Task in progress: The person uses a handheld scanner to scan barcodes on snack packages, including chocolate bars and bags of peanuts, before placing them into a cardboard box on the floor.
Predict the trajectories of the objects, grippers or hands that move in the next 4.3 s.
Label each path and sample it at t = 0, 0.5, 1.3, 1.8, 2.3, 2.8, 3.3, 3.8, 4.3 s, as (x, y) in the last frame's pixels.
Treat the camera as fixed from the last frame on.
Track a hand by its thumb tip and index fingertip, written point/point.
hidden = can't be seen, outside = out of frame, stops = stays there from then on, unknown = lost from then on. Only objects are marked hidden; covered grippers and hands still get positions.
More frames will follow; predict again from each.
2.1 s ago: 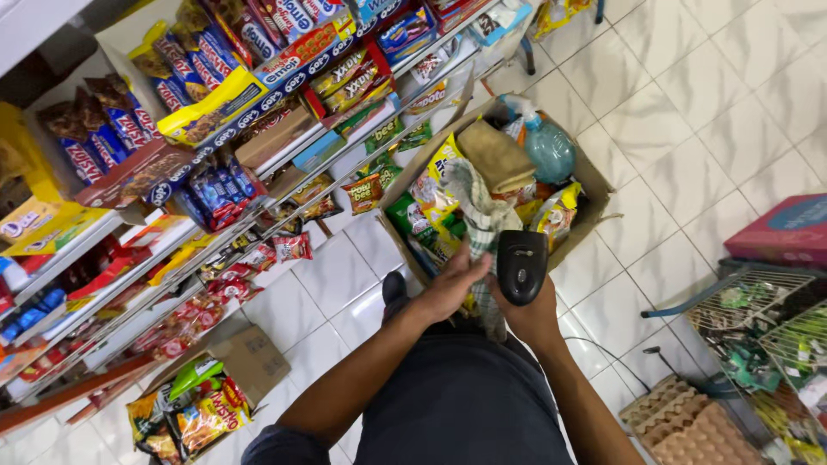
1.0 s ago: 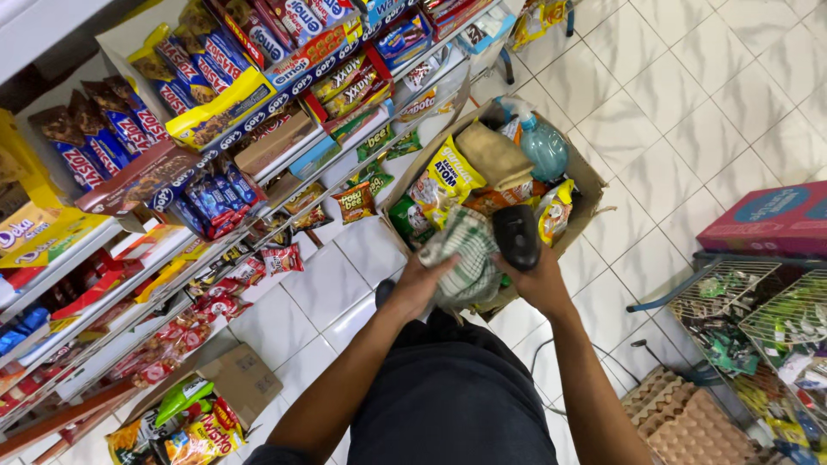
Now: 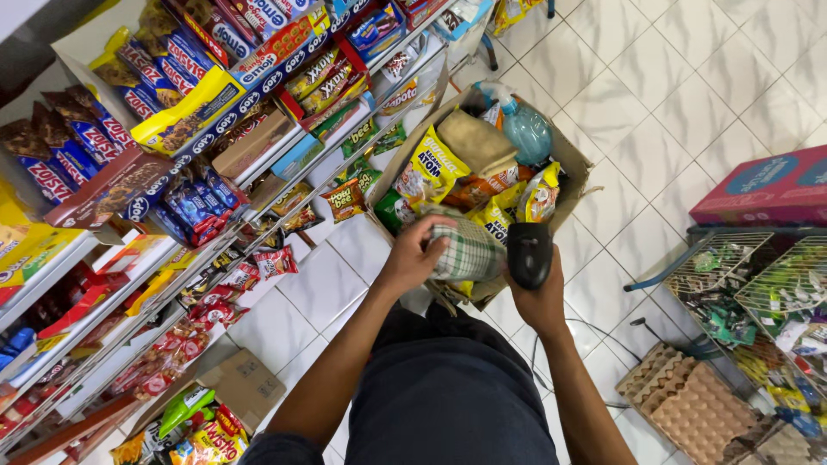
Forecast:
black handheld barcode scanner: (529, 254) (566, 270) (561, 271) (557, 266) (508, 254) (502, 246) (522, 225) (509, 235) (501, 232)
green and white checkered cloth: (465, 251) (509, 290) (507, 292) (498, 285) (474, 287) (467, 268) (478, 256) (458, 246) (458, 246)
light blue waffle bar packet: hidden hidden (436, 248) (443, 247) (462, 236) (451, 251) (430, 237) (445, 232) (413, 198)
left hand: (450, 244)/(453, 222) (431, 244)/(431, 228) (436, 253)/(436, 240) (442, 215)/(448, 217) (461, 230)/(463, 214) (440, 226)/(444, 227) (427, 225)/(431, 211) (451, 234)/(440, 218) (409, 201)/(397, 189)
right hand: (502, 268)/(520, 249) (533, 283)/(541, 269) (531, 283)/(538, 268) (521, 278)/(531, 265) (478, 271)/(492, 253) (469, 267)/(477, 248) (489, 244)/(495, 231) (495, 263)/(496, 249) (479, 257)/(479, 244)

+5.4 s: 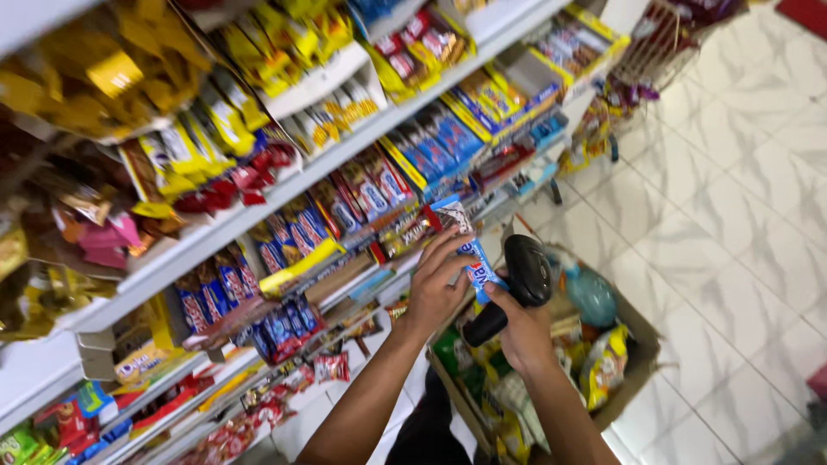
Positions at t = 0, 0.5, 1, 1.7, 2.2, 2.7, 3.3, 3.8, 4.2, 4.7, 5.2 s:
black handheld barcode scanner: (522, 275) (496, 165) (487, 150) (528, 368) (532, 369) (571, 362) (591, 362) (576, 365) (580, 368) (590, 364) (609, 351)
green and white checkered cloth: (513, 391) hidden hidden (547, 343) (543, 354) (543, 388) (543, 389) (546, 389) (561, 420) outside outside
light blue waffle bar packet: (468, 249) (450, 159) (456, 130) hidden hidden hidden hidden hidden hidden hidden hidden
gold and white Chocolatos wafer stick: hidden hidden hidden hidden hidden (503, 383) (491, 365) (481, 349) (473, 335) (516, 354) (547, 363)
left hand: (471, 268)/(474, 258) (457, 233)/(442, 191) (457, 233)/(444, 192) (470, 396)/(472, 387) (482, 446)/(485, 407) (510, 392)/(513, 387) (504, 355)/(526, 354) (515, 362)/(517, 349) (475, 336)/(485, 322) (507, 369)/(512, 349) (562, 379)/(560, 356)
right hand: (491, 288)/(505, 268) (470, 180)/(477, 167) (457, 158)/(477, 147) (519, 390)/(537, 365) (524, 391)/(534, 371) (555, 384)/(569, 366) (551, 374)/(563, 365) (541, 381)/(552, 367) (549, 387)/(560, 372) (558, 386)/(567, 355) (565, 362)/(575, 346)

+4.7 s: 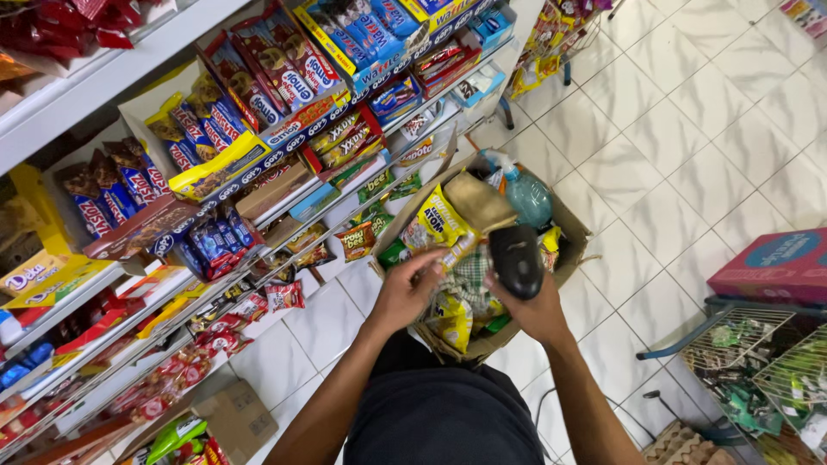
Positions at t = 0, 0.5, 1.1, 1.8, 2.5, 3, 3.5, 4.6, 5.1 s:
black handheld barcode scanner: (516, 261) (535, 249) (540, 244) (511, 271) (508, 254) (481, 243) (485, 210) (138, 220) outside
gold and white Chocolatos wafer stick: (450, 257) (477, 262) (479, 256) (452, 245) (436, 253) (413, 253) (396, 229) outside outside
left hand: (439, 271)/(446, 254) (487, 274)/(488, 254) (487, 270)/(491, 243) (461, 254)/(469, 225) (442, 263)/(452, 235) (427, 265)/(432, 246) (392, 246)/(399, 230) outside outside
right hand: (484, 282)/(496, 254) (495, 262)/(505, 247) (500, 254)/(512, 241) (490, 298)/(498, 278) (482, 275)/(484, 263) (457, 264)/(461, 246) (451, 242)/(456, 217) (101, 266)/(107, 230) outside

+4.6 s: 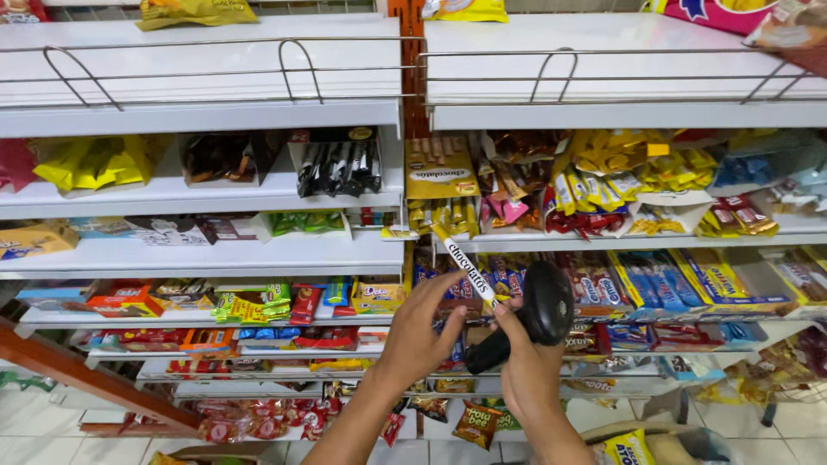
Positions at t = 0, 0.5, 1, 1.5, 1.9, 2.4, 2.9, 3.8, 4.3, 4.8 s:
black handheld barcode scanner: (541, 307) (511, 263) (506, 255) (486, 256) (483, 274) outside outside outside outside outside
gold and white Chocolatos wafer stick: (467, 267) (455, 230) (445, 218) (423, 219) (430, 218) hidden hidden hidden hidden hidden
left hand: (462, 311)/(460, 274) (452, 273)/(454, 227) (443, 247)/(447, 216) (428, 255)/(422, 220) (424, 270)/(423, 249) (527, 464)/(537, 454) outside outside outside outside
right hand: (500, 312)/(516, 299) (476, 268)/(493, 249) (470, 256)/(483, 244) (459, 261)/(460, 250) (460, 283)/(459, 264) outside outside outside outside outside

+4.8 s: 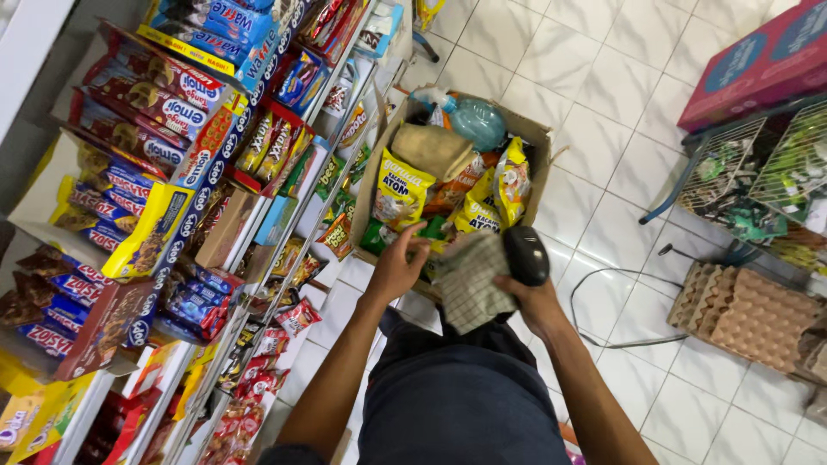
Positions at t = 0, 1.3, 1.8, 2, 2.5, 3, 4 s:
black handheld barcode scanner: (526, 256) (489, 217) (471, 248) (426, 287) (445, 284) (480, 256) (573, 190)
green and white checkered cloth: (473, 280) (460, 236) (437, 275) (414, 268) (457, 270) (493, 238) (515, 217)
yellow Kacang Atom peanut bag: hidden (427, 242) (411, 262) (391, 256) (418, 243) (451, 226) (448, 207)
left hand: (430, 253)/(426, 225) (416, 248)/(430, 247) (402, 277)/(413, 264) (388, 285)/(388, 257) (415, 280)/(420, 255) (449, 260)/(444, 222) (411, 232)/(434, 211)
right hand: (498, 282)/(503, 260) (458, 237)/(469, 227) (438, 268)/(449, 260) (405, 304)/(416, 290) (431, 305)/(442, 281) (463, 279)/(471, 254) (540, 210)/(532, 186)

